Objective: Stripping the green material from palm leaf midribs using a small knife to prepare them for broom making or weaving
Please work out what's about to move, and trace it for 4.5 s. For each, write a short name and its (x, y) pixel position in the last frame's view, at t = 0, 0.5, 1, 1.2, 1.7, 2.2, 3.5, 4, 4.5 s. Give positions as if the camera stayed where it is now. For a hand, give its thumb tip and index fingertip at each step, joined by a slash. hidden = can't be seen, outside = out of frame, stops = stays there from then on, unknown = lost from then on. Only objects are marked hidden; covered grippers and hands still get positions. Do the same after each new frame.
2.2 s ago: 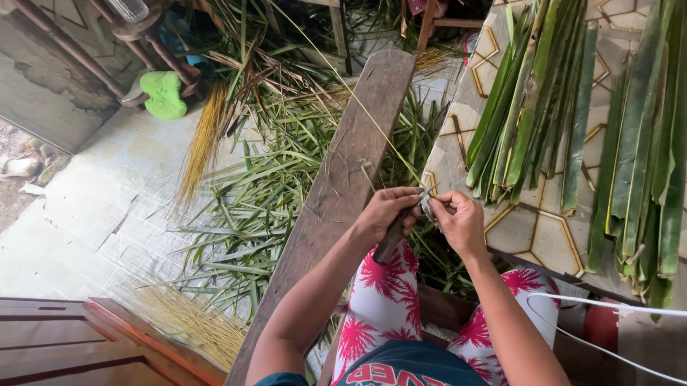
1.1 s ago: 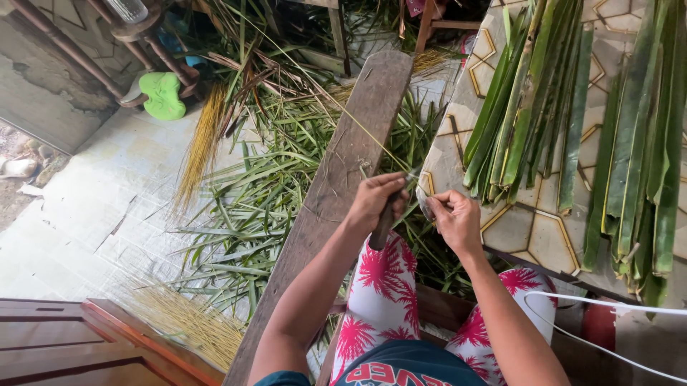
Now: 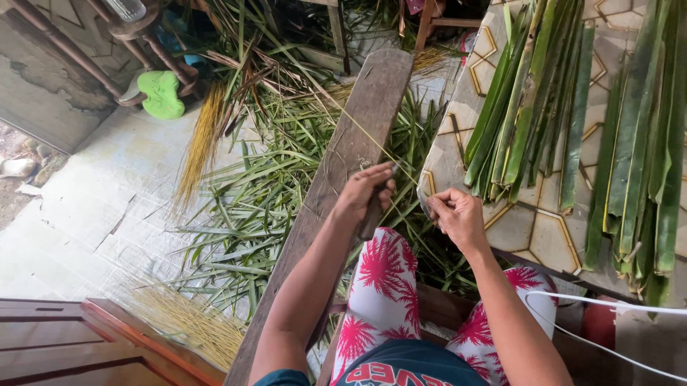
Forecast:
small knife with dark handle: (378, 202) (387, 214) (382, 207) (371, 192) (373, 193) (381, 199) (396, 204) (406, 216) (417, 220)
thin yellow palm midrib: (348, 116) (358, 96) (350, 99) (345, 106) (353, 94) (351, 98) (400, 88) (531, 100) (571, 175)
left hand: (386, 173)/(389, 164) (404, 185)/(409, 176) (396, 178)/(400, 168) (377, 164)/(379, 154) (378, 164)/(380, 157) (386, 169)/(390, 162) (409, 187)/(409, 183) (430, 208)/(433, 209) (435, 224)/(442, 220)

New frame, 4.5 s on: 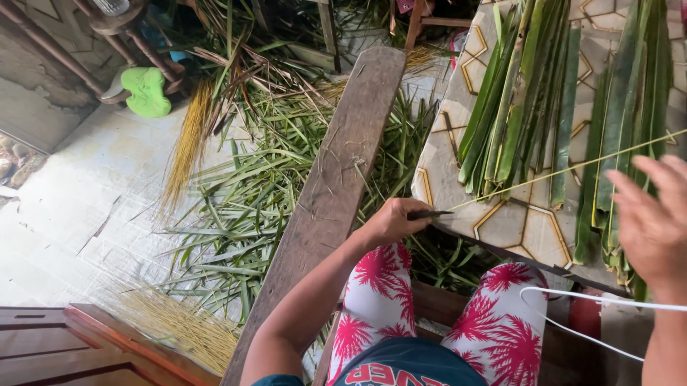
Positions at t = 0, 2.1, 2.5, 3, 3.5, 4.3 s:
small knife with dark handle: (413, 217) (381, 217) (380, 203) (388, 189) (392, 199) (377, 178)
thin yellow palm midrib: (564, 170) (483, 305) (458, 261) (459, 287) (454, 273) (457, 256)
left hand: (431, 221)/(438, 216) (388, 190)/(396, 191) (382, 177)/(393, 180) (394, 162)/(401, 151) (406, 174)/(412, 167) (389, 157)/(393, 148)
right hand: (625, 188)/(614, 175) (521, 367)/(512, 365) (459, 269)/(449, 261) (430, 213)/(425, 211) (419, 187)/(415, 186) (421, 190)/(415, 191)

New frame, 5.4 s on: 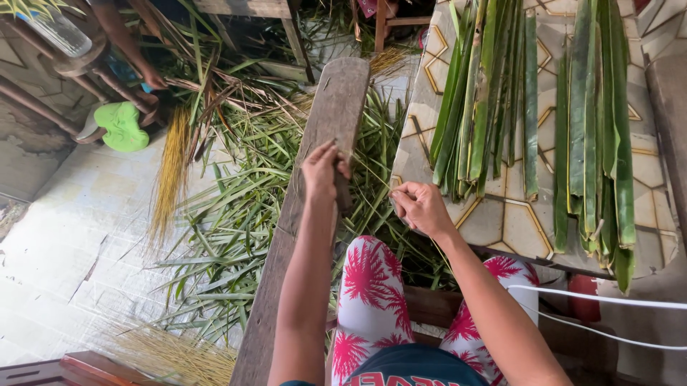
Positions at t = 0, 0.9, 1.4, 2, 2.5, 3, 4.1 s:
small knife with dark handle: (340, 177) (349, 188) (345, 182) (347, 195) (329, 184) (343, 187) (332, 170)
left hand: (333, 149)/(334, 143) (361, 164)/(355, 139) (351, 153)/(353, 144) (365, 170)/(371, 158) (333, 154)/(335, 144) (354, 162)/(358, 153) (349, 174)/(345, 183)

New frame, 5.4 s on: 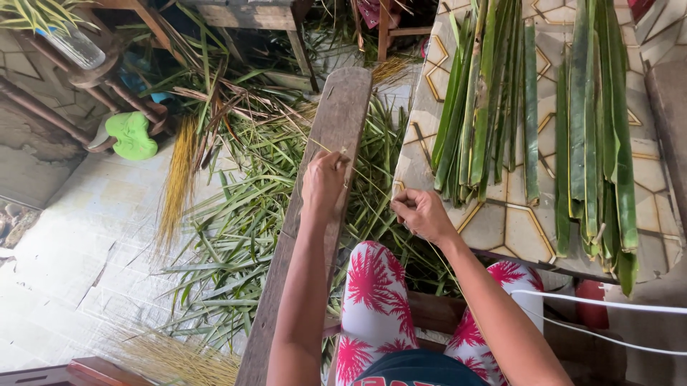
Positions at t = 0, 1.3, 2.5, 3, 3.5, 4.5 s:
small knife with dark handle: (338, 174) (54, 330) hidden hidden outside (161, 345)
thin yellow palm midrib: (389, 202) (55, 298) hidden hidden hidden hidden
left hand: (346, 166)/(348, 166) (71, 313)/(64, 313) unknown
right hand: (394, 206)/(392, 208) (386, 203)/(385, 206) (385, 205)/(386, 208) (385, 205)/(386, 208) (385, 204)/(386, 208) (288, 360)/(261, 326)

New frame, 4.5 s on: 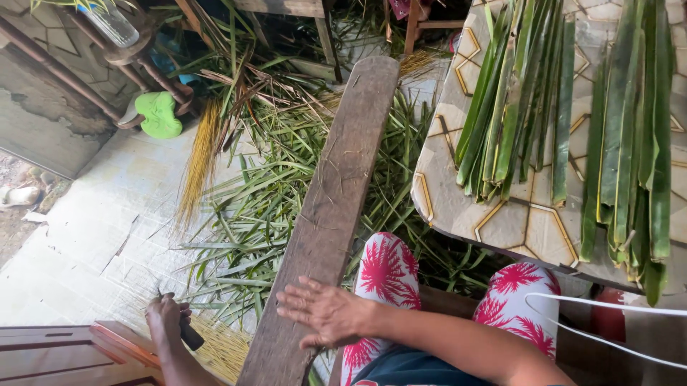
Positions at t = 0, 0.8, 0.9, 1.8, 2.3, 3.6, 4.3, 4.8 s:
small knife with dark handle: (178, 320) (198, 299) (203, 290) (376, 195) (379, 196) (377, 196) (406, 196) (387, 194)
long green palm leaflet: hidden hidden hidden hidden hidden outside (372, 94) (345, 143)
left hand: (168, 297)/(173, 293) (194, 271)/(203, 270) (201, 260)/(211, 260) (384, 170)/(395, 170) (385, 170)/(396, 171) (391, 173)/(399, 173) (428, 177)/(434, 168) (399, 167)/(400, 174)
right hand: (301, 345)/(276, 310) (334, 162)/(353, 135) (340, 160)/(362, 135) (459, 362)/(447, 345) outside outside (519, 189)/(510, 178) (589, 197)/(567, 184)

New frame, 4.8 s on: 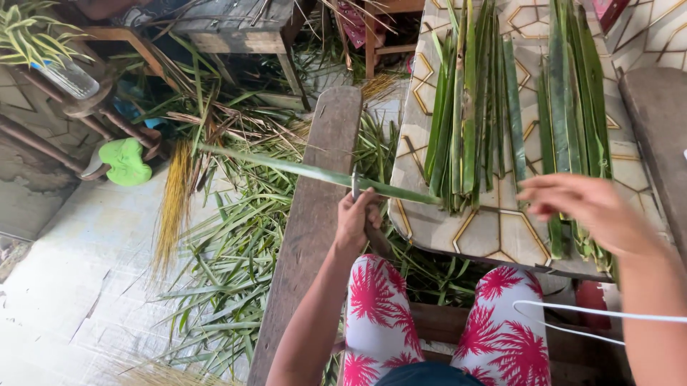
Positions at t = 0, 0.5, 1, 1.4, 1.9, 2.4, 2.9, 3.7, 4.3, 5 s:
small knife with dark handle: (365, 218) (353, 223) (353, 232) (352, 230) (353, 231) (355, 233) (357, 231) (365, 237) (381, 247) (373, 243)
long green palm leaflet: (318, 174) (321, 168) (328, 167) (332, 162) (332, 154) (359, 144) (347, 134) (314, 157) (327, 145) (317, 150)
left hand: (373, 190)/(375, 197) (361, 199)/(356, 206) (361, 209)/(361, 212) (362, 208)/(361, 209) (359, 206)/(360, 205) (362, 205)/(366, 201) (364, 205)/(367, 201) (367, 204)/(370, 207) (384, 219)/(392, 211) (378, 220)/(382, 211)
right hand: (549, 199)/(528, 189) (453, 383)/(436, 369) (406, 253)/(403, 251) (399, 253)/(396, 254) (389, 255)/(391, 260) (387, 243)/(383, 239) (380, 248)/(380, 246) (403, 214)/(405, 213) (407, 199)/(409, 197) (388, 225)/(395, 218)

